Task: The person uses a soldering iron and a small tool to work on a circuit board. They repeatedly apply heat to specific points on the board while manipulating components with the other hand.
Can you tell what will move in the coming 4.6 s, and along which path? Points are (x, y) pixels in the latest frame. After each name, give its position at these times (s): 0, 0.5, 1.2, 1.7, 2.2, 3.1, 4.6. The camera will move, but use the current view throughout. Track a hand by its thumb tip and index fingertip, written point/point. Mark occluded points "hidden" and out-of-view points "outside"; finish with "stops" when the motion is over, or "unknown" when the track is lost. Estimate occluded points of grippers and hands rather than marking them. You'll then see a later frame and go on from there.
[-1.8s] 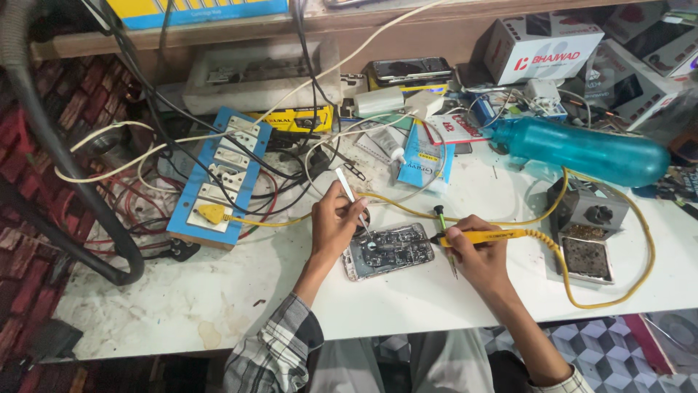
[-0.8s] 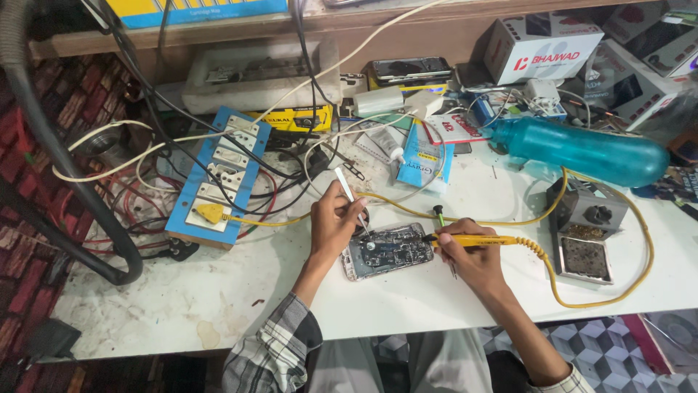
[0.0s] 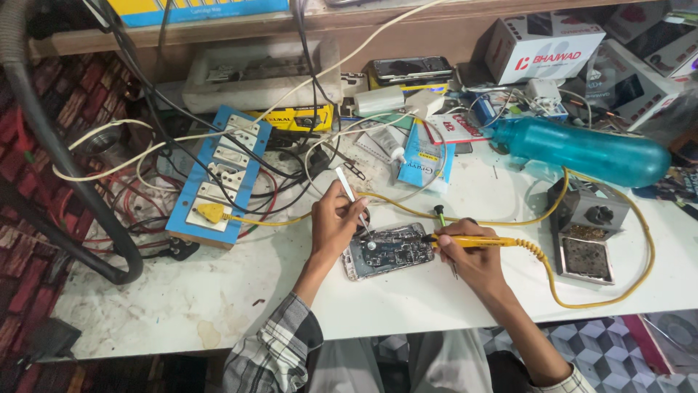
yellow soldering iron: (472, 241) (474, 241) (482, 239) (487, 241) (484, 242) (474, 243) (472, 245)
right hand: (441, 236)/(440, 236) (442, 234)/(440, 235) (451, 232)/(447, 236) (455, 233)/(454, 242) (453, 234)/(449, 239) (442, 235)/(442, 239) (439, 238)/(440, 238)

